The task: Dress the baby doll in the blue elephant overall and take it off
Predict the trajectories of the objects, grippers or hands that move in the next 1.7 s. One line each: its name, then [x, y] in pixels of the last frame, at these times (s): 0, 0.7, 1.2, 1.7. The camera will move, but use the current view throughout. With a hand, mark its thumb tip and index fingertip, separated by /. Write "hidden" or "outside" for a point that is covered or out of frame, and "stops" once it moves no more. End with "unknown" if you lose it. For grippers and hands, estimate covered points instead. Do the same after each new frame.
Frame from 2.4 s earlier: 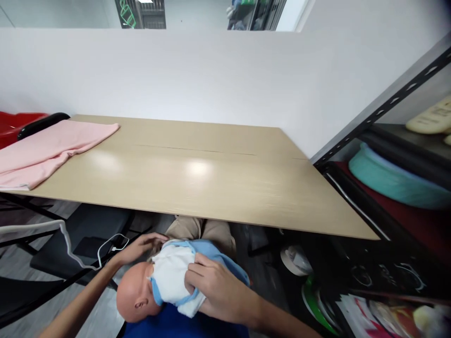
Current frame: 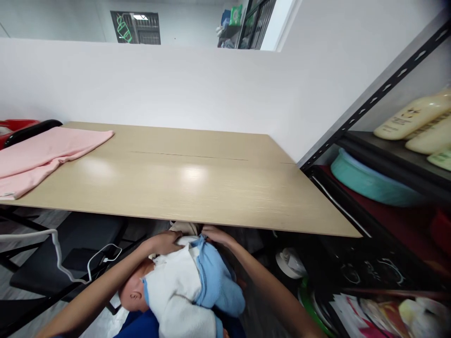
blue elephant overall: [217, 279] [215, 279] [227, 276] [322, 301]
right hand: [196, 234]/[204, 238] [228, 277]/[235, 284] [251, 268]/[253, 270] [349, 285]/[365, 298]

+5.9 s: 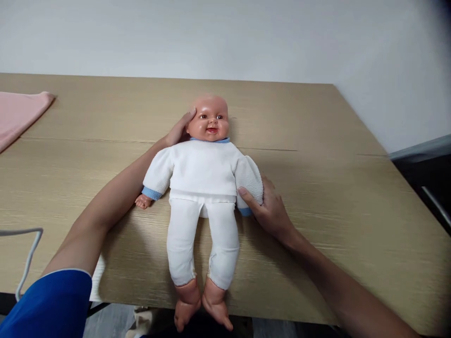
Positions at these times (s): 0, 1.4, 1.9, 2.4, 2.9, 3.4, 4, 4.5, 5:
blue elephant overall: hidden hidden hidden [235, 318] [235, 318] [238, 311] outside hidden hidden
right hand: [238, 188]/[243, 176] [239, 189]/[243, 174] [242, 186]/[247, 175] [291, 192]/[277, 167] [250, 298]/[248, 292] [254, 279]/[250, 276] outside outside outside

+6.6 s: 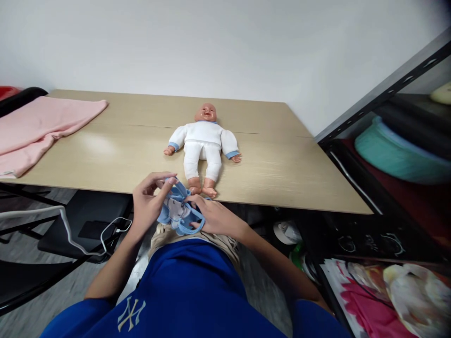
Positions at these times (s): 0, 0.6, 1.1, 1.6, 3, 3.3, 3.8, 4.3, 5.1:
blue elephant overall: [180, 210] [198, 228] [200, 224] [196, 223] [201, 201] [201, 190] [205, 178] [200, 181] [205, 162]
left hand: [175, 178]/[174, 175] [176, 217]/[174, 189] [191, 222]/[196, 210] [190, 229]/[185, 221] [192, 205]/[187, 195] [191, 190]/[187, 180] [193, 173]/[193, 167] [190, 179]/[190, 176] [191, 161]/[189, 161]
right hand: [190, 221]/[185, 203] [198, 206]/[195, 203] [206, 203]/[197, 188] [198, 224]/[193, 208] [201, 204]/[204, 204] [206, 191]/[207, 179] [208, 174]/[209, 168] [205, 184]/[202, 168] [207, 163]/[205, 159]

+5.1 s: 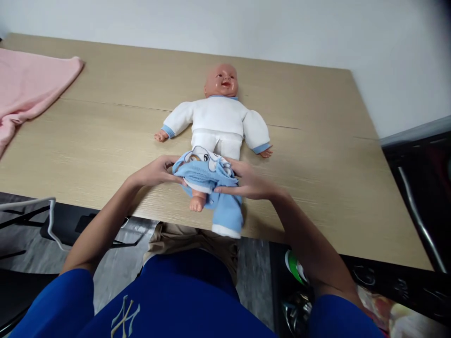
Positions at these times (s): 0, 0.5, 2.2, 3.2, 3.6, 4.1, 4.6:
blue elephant overall: [211, 182] [216, 186] [229, 182] [231, 192] [231, 192] [232, 186] [226, 180]
left hand: [191, 183]/[189, 175] [206, 168]/[207, 145] [221, 186]/[227, 182] [226, 199]/[218, 193] [221, 194]/[217, 184] [231, 200]/[233, 172] [228, 192]/[226, 184]
right hand: [214, 186]/[211, 174] [229, 168]/[225, 174] [256, 204]/[233, 196] [232, 201]/[238, 186] [234, 199]/[236, 187] [235, 199]/[248, 181] [239, 197]/[238, 183]

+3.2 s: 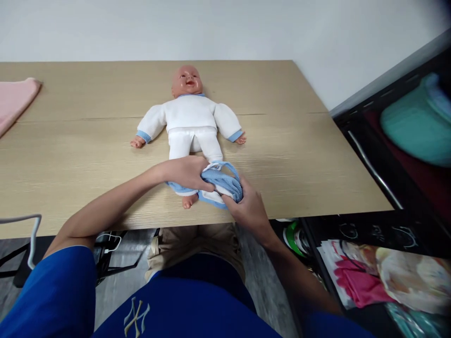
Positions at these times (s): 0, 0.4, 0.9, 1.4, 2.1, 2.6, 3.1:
blue elephant overall: [217, 183] [218, 185] [217, 178] [210, 173] [211, 168] [204, 168] [201, 166]
left hand: [213, 191]/[204, 187] [209, 188]/[204, 180] [218, 191]/[215, 164] [212, 182]/[210, 176] [225, 168]/[217, 158] [184, 173]/[181, 170] [183, 169]/[181, 160]
right hand: [220, 193]/[223, 177] [222, 190]/[221, 179] [222, 189]/[231, 171] [225, 186]/[222, 174] [226, 151]/[229, 150] [219, 151]/[226, 154] [212, 145]/[216, 144]

